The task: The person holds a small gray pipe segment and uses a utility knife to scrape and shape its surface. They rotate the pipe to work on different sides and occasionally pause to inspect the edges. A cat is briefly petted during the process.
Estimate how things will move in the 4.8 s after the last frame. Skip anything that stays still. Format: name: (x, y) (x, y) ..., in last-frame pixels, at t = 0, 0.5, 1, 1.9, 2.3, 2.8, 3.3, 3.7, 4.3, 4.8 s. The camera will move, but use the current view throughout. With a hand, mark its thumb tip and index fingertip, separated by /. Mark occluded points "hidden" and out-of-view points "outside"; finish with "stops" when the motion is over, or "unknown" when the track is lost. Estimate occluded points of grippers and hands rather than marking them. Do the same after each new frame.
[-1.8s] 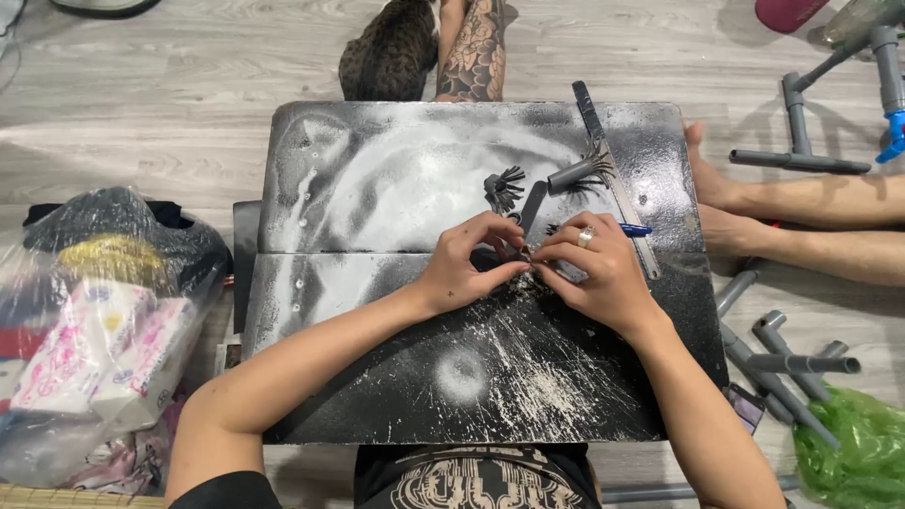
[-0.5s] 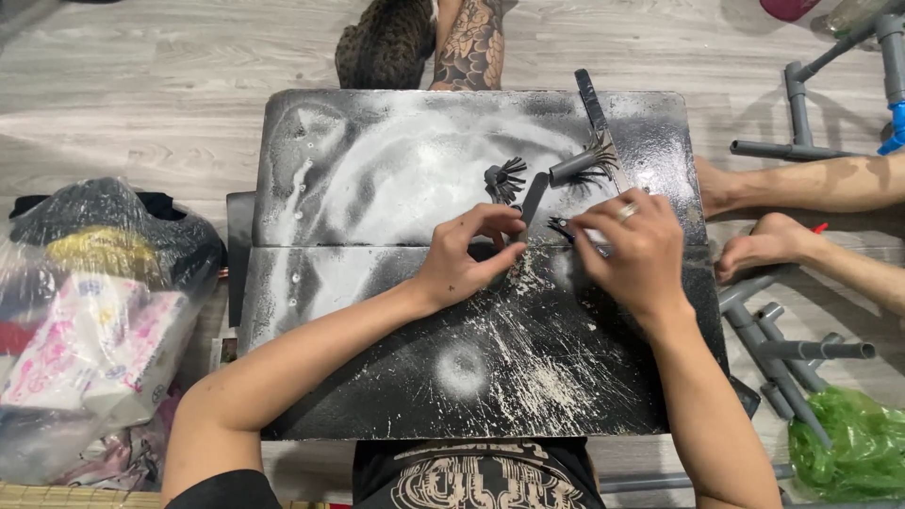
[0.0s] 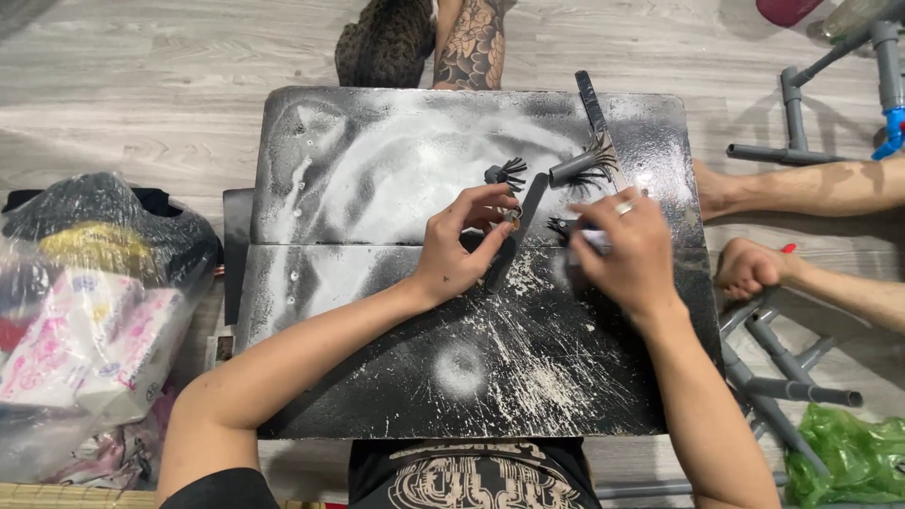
flat dark sanding file: (516, 232) (531, 234) (564, 218) (561, 226) (559, 228) (555, 221) (535, 240) (535, 260) (530, 265) (528, 263)
left hand: (508, 220)/(511, 186) (492, 207)/(507, 197) (508, 213)/(511, 195) (511, 214)/(508, 189) (510, 216)/(510, 193) (516, 225)/(512, 198) (514, 220)/(507, 209) (508, 216)/(511, 206) (509, 219)/(513, 215) (511, 219)/(513, 216)
right hand: (582, 228)/(576, 211) (525, 263)/(514, 273) (583, 253)/(570, 249) (572, 245)/(575, 213) (582, 238)/(573, 221) (571, 234)/(558, 208) (541, 251)/(527, 215) (536, 260)/(528, 212) (527, 262)/(522, 214) (525, 265)/(519, 214)

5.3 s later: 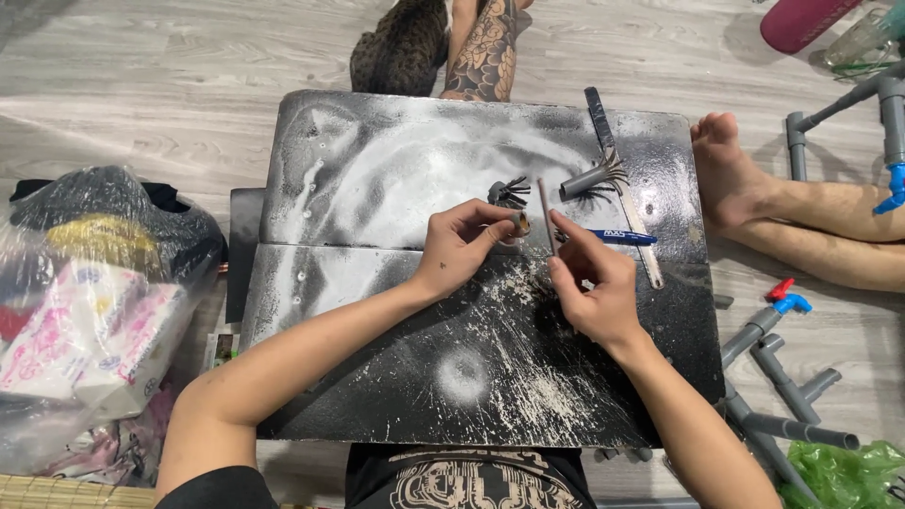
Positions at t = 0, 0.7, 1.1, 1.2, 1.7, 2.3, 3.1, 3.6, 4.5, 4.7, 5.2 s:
small gray pipe segment: (518, 223) (516, 227) (512, 211) (513, 211) (515, 219) (512, 223) (517, 229) (520, 231) (527, 247) stops
flat dark sanding file: (553, 249) (536, 262) (548, 254) (546, 256) (538, 259) (538, 260) (538, 262) (550, 255) (548, 259) (537, 270) (547, 266)
left hand: (515, 219)/(519, 212) (518, 224)/(521, 218) (506, 213)/(510, 207) (508, 215)/(512, 208) (519, 228)/(515, 217) (520, 231)/(511, 197) (517, 233)/(500, 199) (524, 240)/(507, 203) (529, 254)/(514, 204) (521, 248)/(505, 199) (524, 251)/(508, 199)
right hand: (553, 257)/(552, 212) (529, 268)/(533, 224) (542, 258)/(550, 213) (540, 261)/(544, 215) (533, 269)/(535, 226) (534, 269)/(536, 225) (534, 270)/(532, 231) (544, 261)/(545, 223) (542, 262)/(542, 228) (527, 275)/(528, 241) (540, 270)/(540, 231)

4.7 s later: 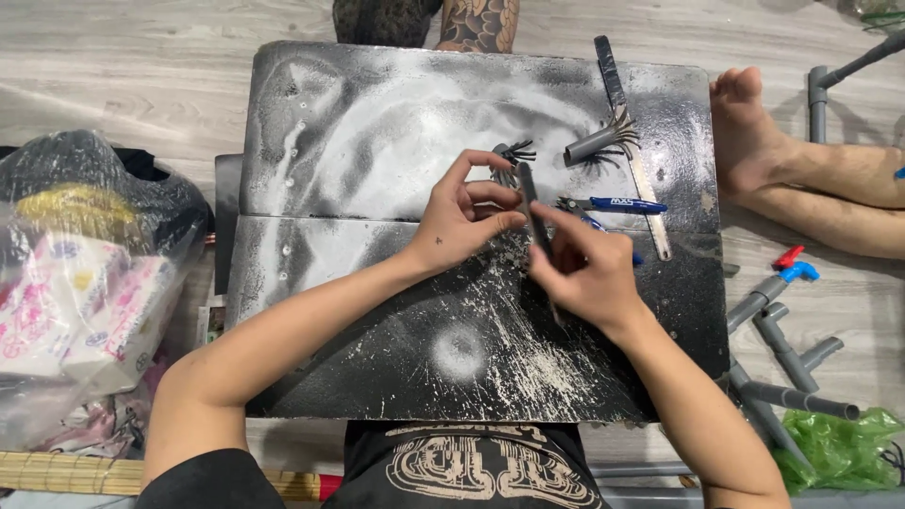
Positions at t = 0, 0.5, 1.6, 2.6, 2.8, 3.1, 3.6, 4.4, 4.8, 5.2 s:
blue-handled cutting nippers: (602, 215) (602, 215) (602, 215) (602, 215) (602, 215) (602, 215) (602, 215) (602, 215) (598, 222) (630, 221)
flat dark sanding file: (542, 242) (553, 238) (555, 228) (577, 221) (567, 225) (567, 222) (543, 230) (568, 214) (540, 223) (540, 223)
left hand: (525, 218)/(509, 163) (528, 222)/(512, 164) (531, 228)/(516, 167) (523, 205)/(534, 178) (524, 204)/(534, 179) (524, 202)/(528, 177) (516, 194)/(527, 179) (525, 201)/(530, 176) (529, 216)/(532, 185) (529, 213)/(534, 188)
right hand: (531, 246)/(533, 210) (546, 242)/(547, 199) (546, 230)/(548, 193) (573, 220)/(577, 183) (560, 226)/(565, 188) (564, 225)/(570, 185) (541, 242)/(539, 209) (580, 212)/(585, 177) (596, 247)/(611, 203) (609, 233)/(623, 201)

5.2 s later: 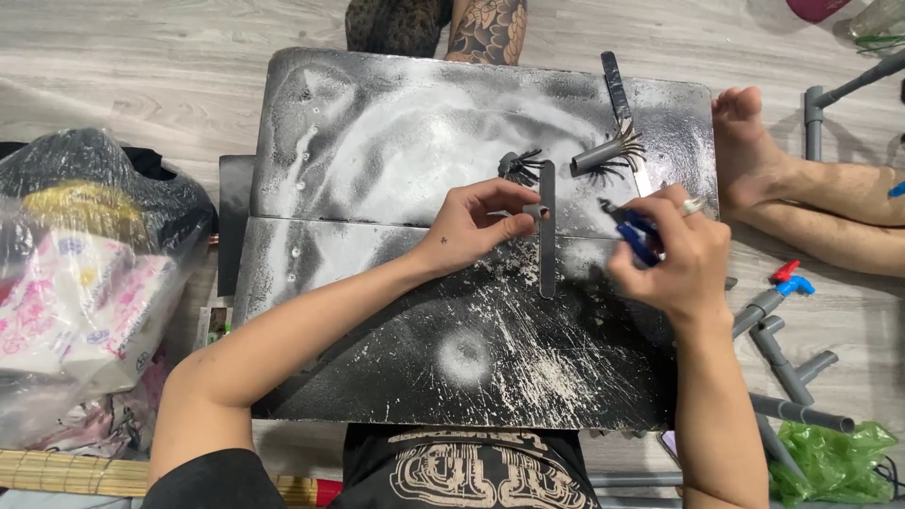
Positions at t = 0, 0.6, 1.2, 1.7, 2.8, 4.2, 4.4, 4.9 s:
blue-handled cutting nippers: (633, 230) (598, 236) (641, 230) (582, 241) stops
left hand: (536, 220)/(541, 195) (541, 243)/(546, 216) (530, 212)/(539, 187) (521, 201)/(539, 180) (529, 215)/(543, 192) (533, 216)/(547, 198) (539, 225)/(543, 202) (529, 209)/(542, 182)
right hand: (613, 242)/(627, 211) (584, 222)/(609, 210) (588, 235)/(614, 207) (584, 250)/(570, 232) (583, 247)/(567, 228) (580, 244)/(572, 241) (582, 239)/(575, 236) (581, 243)/(570, 228)

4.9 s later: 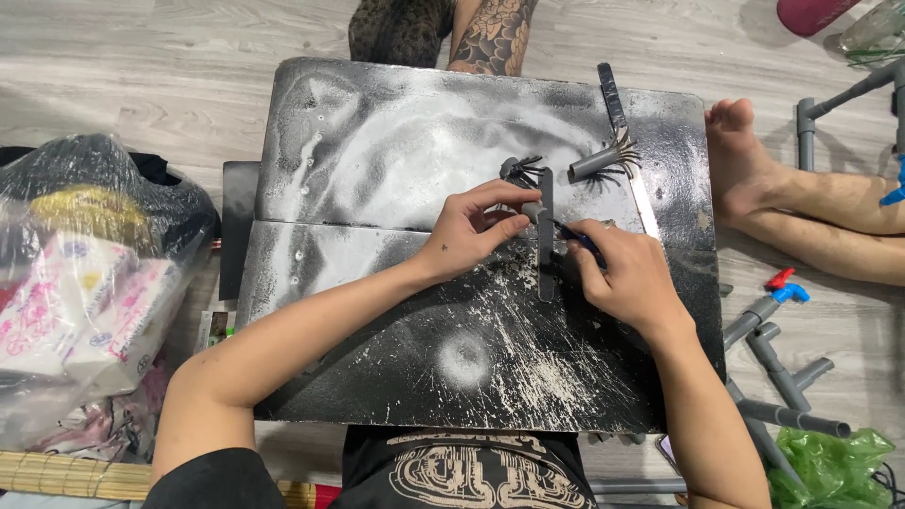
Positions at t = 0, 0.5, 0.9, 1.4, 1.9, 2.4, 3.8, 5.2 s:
left hand: (529, 217)/(541, 190) (532, 222)/(544, 200) (531, 223)/(544, 200) (530, 224)/(545, 203) (531, 225)/(548, 205) stops

